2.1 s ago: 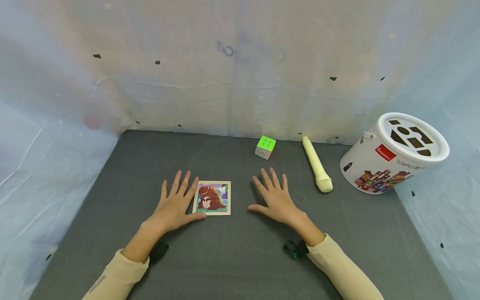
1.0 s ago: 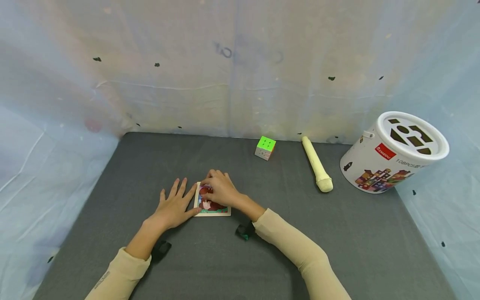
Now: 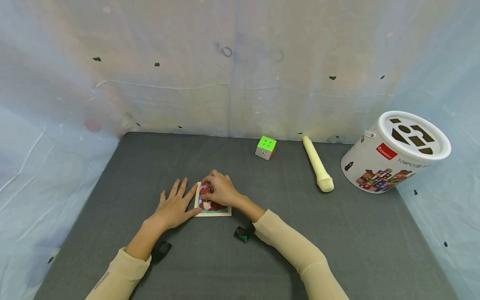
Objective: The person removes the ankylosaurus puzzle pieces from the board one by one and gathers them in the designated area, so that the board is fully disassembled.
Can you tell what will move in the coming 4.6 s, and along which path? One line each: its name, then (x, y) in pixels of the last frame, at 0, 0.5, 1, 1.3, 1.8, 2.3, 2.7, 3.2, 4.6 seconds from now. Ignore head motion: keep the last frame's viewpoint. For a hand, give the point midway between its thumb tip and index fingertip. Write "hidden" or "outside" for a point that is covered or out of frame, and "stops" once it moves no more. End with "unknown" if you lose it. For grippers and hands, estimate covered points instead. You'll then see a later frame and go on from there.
purple and red-brown corner puzzle piece: (205, 189) (205, 189) (205, 189) (204, 189) (204, 188) (205, 188) (205, 188) (205, 186) (241, 183)
right hand: (197, 191) (197, 191) (197, 191) (197, 191) (197, 188) (198, 187) (200, 186) (201, 183) (237, 180)

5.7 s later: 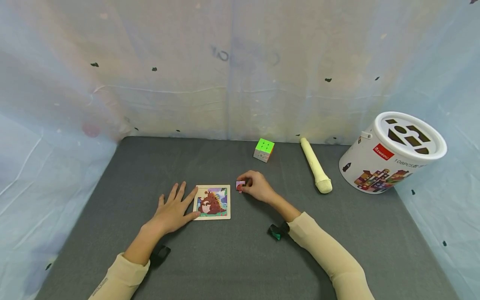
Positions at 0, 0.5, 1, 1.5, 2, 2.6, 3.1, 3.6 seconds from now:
right hand: (236, 186) (235, 187) (235, 187) (234, 188) (235, 188) (235, 188) (227, 187) (205, 194)

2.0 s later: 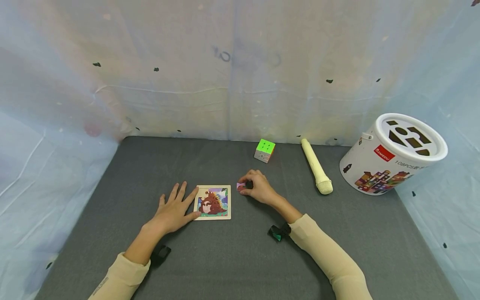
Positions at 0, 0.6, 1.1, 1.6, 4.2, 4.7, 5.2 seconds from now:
right hand: (236, 188) (235, 189) (228, 187) (206, 194) stops

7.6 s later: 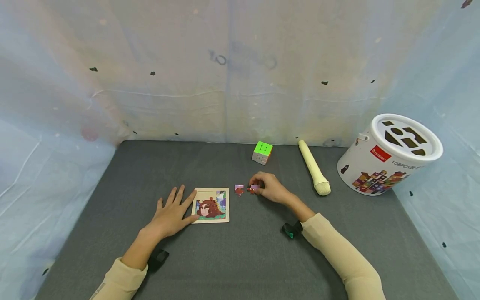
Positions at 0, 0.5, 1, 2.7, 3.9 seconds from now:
right hand: (248, 189) (248, 189) (248, 189) (247, 189) (210, 200)

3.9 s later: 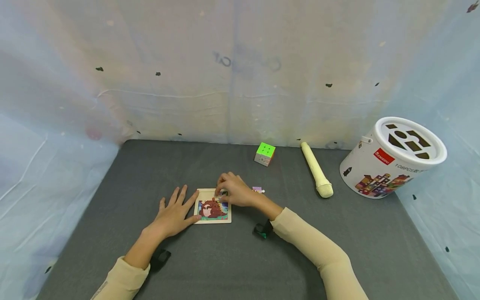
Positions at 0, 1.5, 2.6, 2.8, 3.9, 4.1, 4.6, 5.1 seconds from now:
purple, white and green corner puzzle piece: (222, 197) (222, 196) (223, 196) (223, 196) (229, 195) (239, 193) (269, 191) (275, 194)
right hand: (213, 200) (215, 201) (214, 199) (215, 198) (224, 195) (233, 195) (263, 192) (269, 195)

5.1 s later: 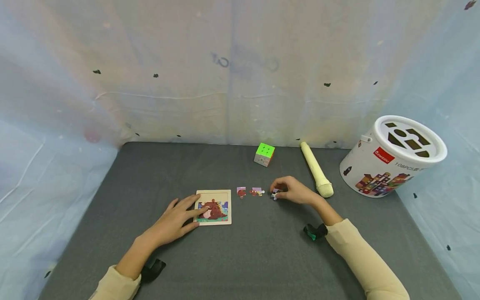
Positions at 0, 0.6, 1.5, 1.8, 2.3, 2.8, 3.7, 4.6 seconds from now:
right hand: (269, 195) (267, 194) (266, 191) (266, 192) (266, 193) (266, 193) (266, 194) (231, 192)

